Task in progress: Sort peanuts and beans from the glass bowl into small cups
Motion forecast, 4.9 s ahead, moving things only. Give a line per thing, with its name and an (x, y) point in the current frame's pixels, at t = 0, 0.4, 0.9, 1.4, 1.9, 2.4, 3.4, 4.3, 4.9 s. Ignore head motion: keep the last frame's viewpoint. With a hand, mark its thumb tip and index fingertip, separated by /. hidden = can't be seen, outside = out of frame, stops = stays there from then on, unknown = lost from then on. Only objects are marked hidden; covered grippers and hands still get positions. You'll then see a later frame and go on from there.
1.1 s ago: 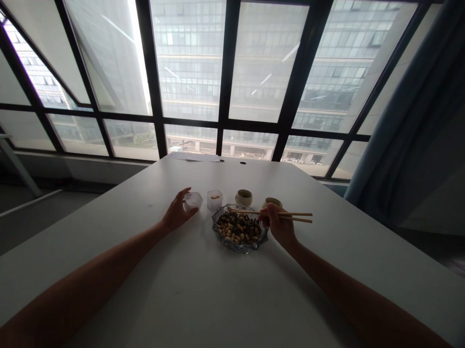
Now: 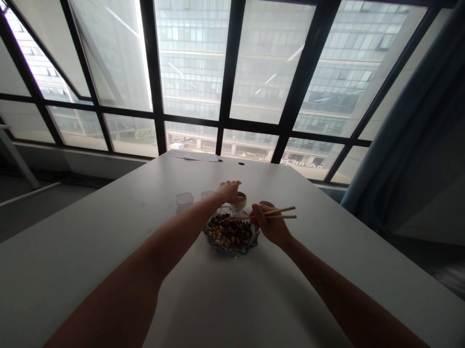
pair of wooden chopsticks: (263, 215) (271, 215) (268, 219) (272, 220) (316, 224) (316, 218) (278, 221) (271, 212) (262, 216)
round pale green ceramic cup: (266, 207) (266, 207) (266, 207) (266, 207) (266, 207) (269, 212) (256, 207) stops
left hand: (244, 200)/(241, 183) (242, 198)/(241, 184) (241, 207)/(243, 191) (241, 206)/(238, 189) (241, 206)/(232, 194) (270, 219)/(270, 196) (240, 200)/(247, 192) (191, 205)/(179, 190) (192, 207)/(182, 191)
right hand: (252, 205)/(250, 219) (265, 205)/(259, 217) (259, 208)/(256, 221) (266, 206)/(260, 219) (303, 210)/(297, 218) (305, 207)/(299, 217) (268, 205)/(267, 226) (260, 198)/(257, 214) (252, 204)/(251, 219)

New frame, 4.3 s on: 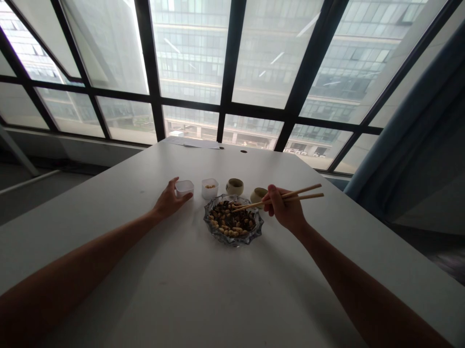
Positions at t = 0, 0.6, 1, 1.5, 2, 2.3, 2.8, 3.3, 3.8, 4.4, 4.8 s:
pair of wooden chopsticks: (278, 200) (268, 205) (267, 207) (270, 197) (267, 183) (268, 180) (277, 179) (279, 180) (272, 180) (269, 194) (261, 209)
left hand: (191, 193)/(178, 178) (192, 195)/(181, 179) (193, 196)/(183, 179) (193, 200)/(189, 183) (194, 201)/(190, 184) (193, 201)/(189, 183) (192, 200)/(186, 183) stops
right hand: (266, 186)/(261, 202) (257, 191)/(255, 208) (254, 196)/(253, 210) (274, 177)/(265, 195) (257, 171)/(254, 182) (258, 170)/(254, 181) (268, 166)/(262, 178) (271, 167)/(264, 177) (264, 167)/(261, 181) (253, 187)/(260, 204) (243, 206)/(258, 217)

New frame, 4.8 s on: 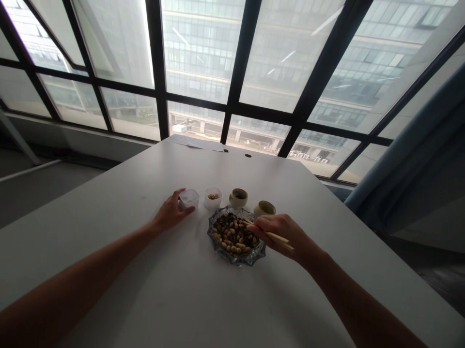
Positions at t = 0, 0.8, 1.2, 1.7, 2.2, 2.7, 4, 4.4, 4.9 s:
pair of wooden chopsticks: (267, 233) (269, 238) (269, 242) (295, 222) (298, 212) (293, 219) (280, 219) (285, 213) (259, 202)
right hand: (248, 228)/(264, 239) (250, 232)/(264, 242) (250, 233)/(267, 247) (275, 208)/(274, 219) (279, 197)/(277, 212) (275, 203)/(276, 221) (267, 206)/(265, 221) (286, 196)/(276, 212) (251, 189)/(245, 199)

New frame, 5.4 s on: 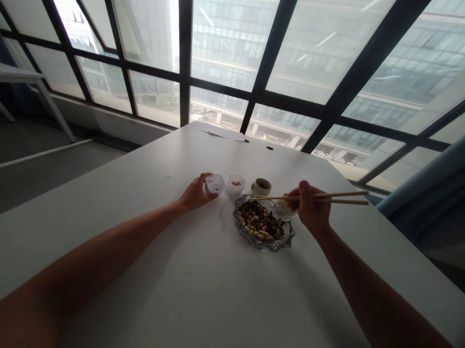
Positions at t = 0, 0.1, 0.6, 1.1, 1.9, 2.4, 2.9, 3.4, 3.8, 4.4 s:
pair of wooden chopsticks: (307, 198) (298, 205) (308, 215) (315, 208) (309, 204) (313, 200) (305, 201) (307, 227) (303, 231) (298, 239)
right hand: (297, 181)/(286, 197) (290, 192)/(282, 205) (295, 198)/(291, 219) (308, 190)/(294, 209) (316, 182)/(301, 200) (316, 181)/(295, 195) (302, 185)/(286, 199) (301, 212)/(286, 223) (294, 215)/(282, 225) (281, 223)/(278, 235)

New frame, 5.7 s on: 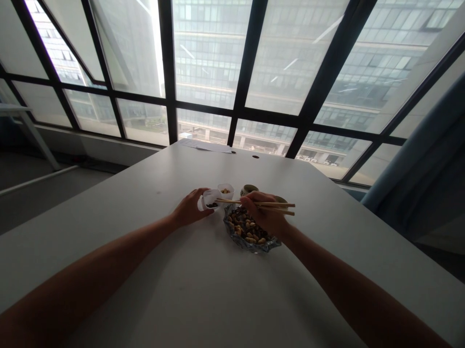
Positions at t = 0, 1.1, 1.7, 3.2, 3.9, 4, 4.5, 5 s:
pair of wooden chopsticks: (256, 204) (280, 220) (281, 218) (287, 209) (279, 212) (277, 212) (276, 219) (278, 217)
right hand: (239, 198)/(240, 206) (266, 210)/(264, 222) (272, 206)/(266, 216) (272, 197)/(268, 209) (263, 203)/(263, 217) (262, 201)/(262, 216) (259, 209)/(264, 225) unknown

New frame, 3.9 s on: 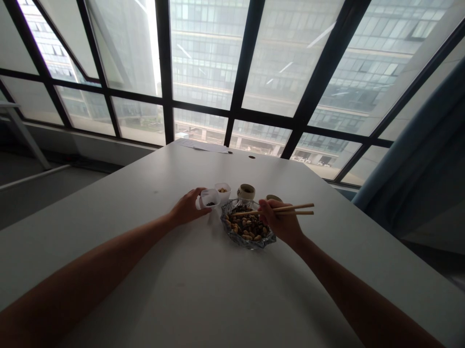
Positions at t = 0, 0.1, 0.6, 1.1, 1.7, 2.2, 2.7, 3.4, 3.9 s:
pair of wooden chopsticks: (275, 211) (273, 210) (271, 217) (273, 215) (275, 213) (273, 217) (275, 214) (279, 209) (247, 216)

